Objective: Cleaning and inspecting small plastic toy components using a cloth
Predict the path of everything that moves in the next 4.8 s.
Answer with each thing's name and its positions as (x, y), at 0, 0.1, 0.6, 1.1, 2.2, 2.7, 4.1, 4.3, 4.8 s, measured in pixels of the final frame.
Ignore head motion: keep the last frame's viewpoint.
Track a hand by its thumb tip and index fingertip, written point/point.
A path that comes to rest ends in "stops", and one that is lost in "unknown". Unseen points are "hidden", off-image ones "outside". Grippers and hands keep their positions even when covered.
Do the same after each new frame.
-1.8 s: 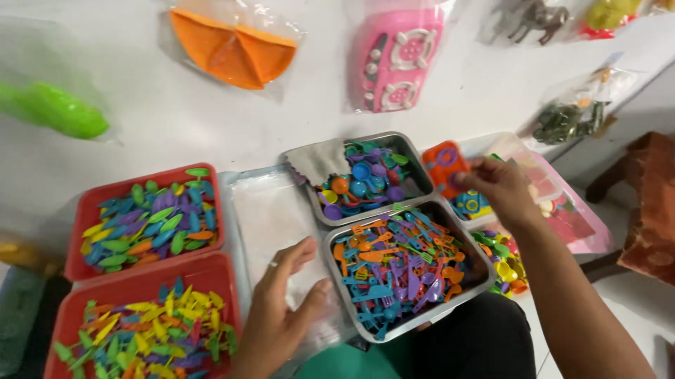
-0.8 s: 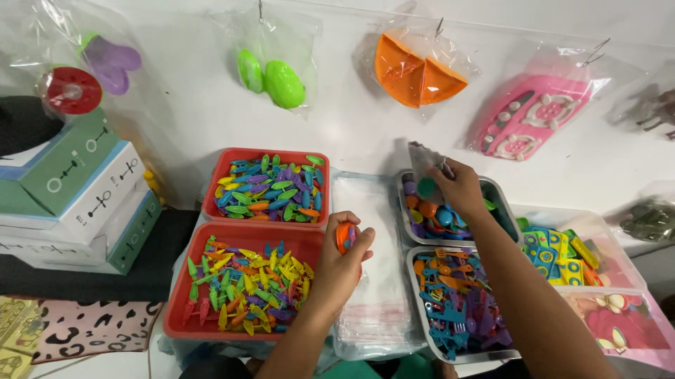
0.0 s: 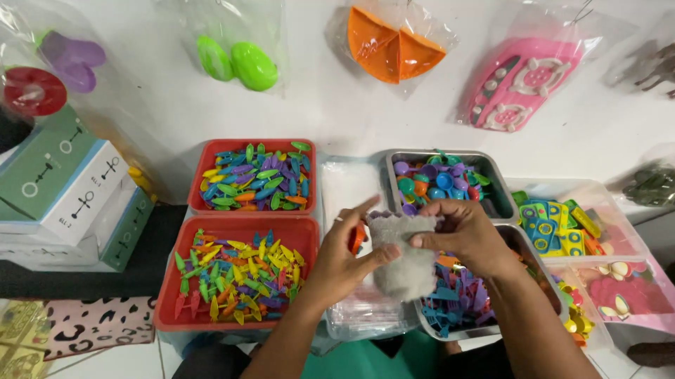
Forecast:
orange toy stove with purple burners: (358, 238) (361, 248) (361, 249) (366, 248) (373, 302) hidden (340, 247) (347, 251) (360, 254)
gray and purple cleaning cloth: (403, 254) (394, 273) (397, 251) (403, 253) (383, 250) (375, 250) (374, 263) (373, 259) (380, 255)
left hand: (395, 245)/(379, 218) (398, 250)/(390, 237) (397, 250)/(389, 249) (406, 239)/(395, 240) (350, 225)/(399, 227) (329, 221)/(380, 211) (301, 214)/(353, 198) (310, 217)/(363, 201) (330, 221)/(379, 204)
right hand: (408, 242)/(414, 223) (403, 253)/(407, 239) (409, 243)/(410, 231) (402, 258)/(402, 244) (379, 277)/(371, 257) (383, 281)/(370, 261) (393, 274)/(376, 259) (391, 271)/(374, 253) (398, 270)/(381, 250)

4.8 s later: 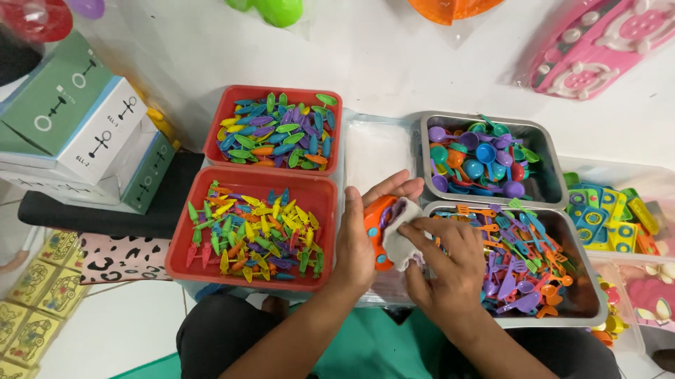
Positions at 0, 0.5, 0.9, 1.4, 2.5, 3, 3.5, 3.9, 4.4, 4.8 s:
orange toy stove with purple burners: (379, 230) (397, 230) (376, 223) (351, 216) hidden (390, 236) (352, 215) (358, 216) (399, 223) (410, 243)
gray and purple cleaning cloth: (402, 234) (420, 228) (405, 231) (385, 278) (417, 229) (415, 233) (383, 269) (380, 274) (406, 268) (424, 237)
left hand: (349, 190)/(408, 176) (384, 207)/(423, 184) (371, 196)/(418, 186) (298, 173)/(362, 165) (396, 220)/(423, 210) (382, 190)/(409, 178) (307, 174)/(344, 155) (317, 197)/(354, 179) (371, 212)/(423, 186) (401, 214)/(425, 193)
right hand: (419, 251)/(403, 229) (423, 241)/(412, 220) (408, 258)/(393, 237) (388, 285)/(383, 264) (423, 238)/(411, 216) (424, 243)/(413, 216) (403, 278)/(385, 262) (385, 284)/(377, 266) (403, 263)/(404, 253) (429, 222)/(426, 216)

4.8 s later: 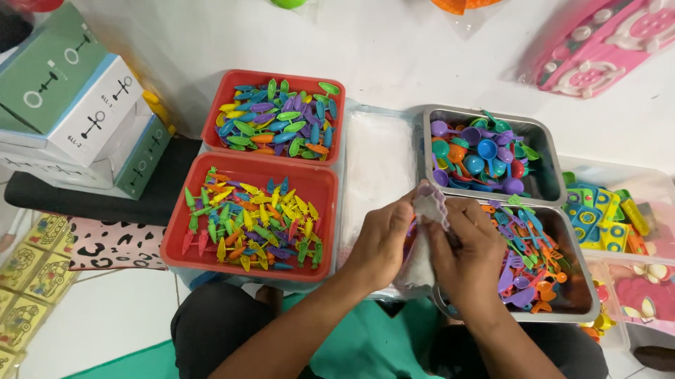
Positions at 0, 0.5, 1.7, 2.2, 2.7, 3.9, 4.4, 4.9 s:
orange toy stove with purple burners: (409, 237) (386, 216) (410, 212) (400, 203) (404, 210) (409, 215) (411, 207) (407, 208)
gray and purple cleaning cloth: (424, 232) (427, 227) (435, 221) (434, 214) (423, 224) (422, 224) (412, 236) (414, 240)
left hand: (402, 208)/(425, 187) (378, 181)/(377, 149) (394, 192)/(416, 162) (389, 187)/(409, 160) (390, 191)/(417, 166) (399, 195)/(423, 169) (389, 193)/(412, 169) (386, 196)/(414, 169)
right hand: (429, 216)/(426, 211) (406, 231)/(415, 208) (441, 215)/(437, 205) (444, 203)/(436, 203) (427, 225)/(425, 212) (432, 218)/(419, 205) (414, 237)/(406, 220) (419, 236)/(412, 220)

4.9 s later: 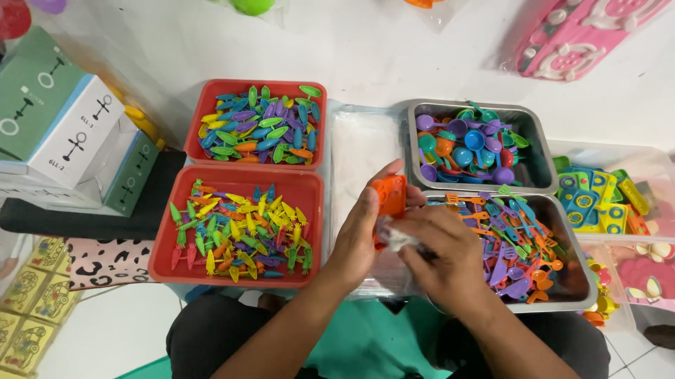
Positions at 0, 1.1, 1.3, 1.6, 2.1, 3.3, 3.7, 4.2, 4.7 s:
orange toy stove with purple burners: (388, 206) (403, 225) (401, 224) (400, 226) (384, 204) (378, 201) (382, 211) (393, 213) (390, 218)
gray and purple cleaning cloth: (397, 238) (405, 223) (423, 233) (411, 223) (392, 228) (393, 258) (406, 275) (399, 244) (411, 227)
left hand: (365, 195)/(394, 166) (388, 206)/(406, 171) (391, 209)/(414, 173) (395, 203)/(416, 174) (366, 184)/(400, 164) (361, 202)/(386, 162) (361, 213)/(390, 171) (375, 203)/(408, 175) (376, 198)/(406, 171)
right hand: (401, 234)/(393, 218) (413, 227)/(401, 208) (420, 228)/(408, 213) (432, 214)/(413, 206) (403, 233)/(389, 216) (384, 239)/(379, 234) (388, 263)/(380, 252) (408, 234)/(392, 222) (411, 224)/(409, 212)

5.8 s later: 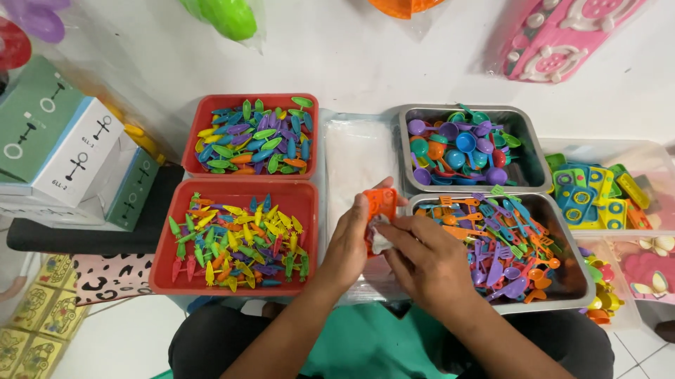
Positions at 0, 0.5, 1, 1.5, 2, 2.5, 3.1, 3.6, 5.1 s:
orange toy stove with purple burners: (380, 215) (378, 216) (381, 226) (368, 215) (367, 213) (393, 215) (383, 226) (396, 212) (372, 217)
gray and purple cleaning cloth: (381, 237) (393, 223) (397, 221) (398, 234) (391, 258) (390, 249) (411, 240) (427, 278) (388, 229)
left hand: (359, 199)/(389, 179) (364, 200)/(396, 177) (373, 197)/(404, 194) (346, 187)/(386, 177) (339, 204)/(385, 174) (364, 214)/(403, 181) (362, 202)/(405, 183) (385, 225)/(398, 175) (350, 197)/(383, 168)
right hand: (393, 240)/(381, 228) (402, 229)/(392, 216) (408, 222)/(397, 213) (398, 240)/(390, 223) (389, 250)/(380, 237) (401, 247)/(391, 235) (411, 238)/(402, 223) (408, 232)/(398, 232) (398, 237)/(386, 223)

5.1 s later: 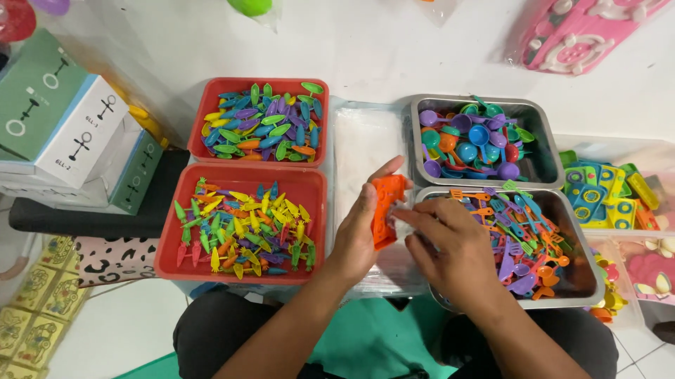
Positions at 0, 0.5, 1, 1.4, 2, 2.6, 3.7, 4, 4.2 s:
orange toy stove with purple burners: (385, 210) (376, 203) (389, 205) (372, 193) (395, 207) (402, 205) (386, 210) (380, 209) (375, 207)
gray and purple cleaning cloth: (401, 222) (412, 243) (424, 279) (436, 251) (413, 230) (402, 237) (405, 231) (410, 242) (404, 247)
left hand: (364, 188)/(397, 159) (354, 183)/(382, 153) (381, 197)/(383, 173) (366, 182)/(376, 163) (374, 190)/(405, 165) (379, 196)/(410, 171) (359, 176)/(405, 172) (349, 175)/(394, 167) (341, 175)/(382, 162)
right hand: (411, 230)/(399, 216) (405, 236)/(397, 224) (411, 241)/(406, 228) (418, 225)/(418, 213) (421, 233)/(402, 210) (414, 232)/(395, 220) (411, 233)/(398, 210) (403, 246)/(400, 223) (398, 250)/(392, 228)

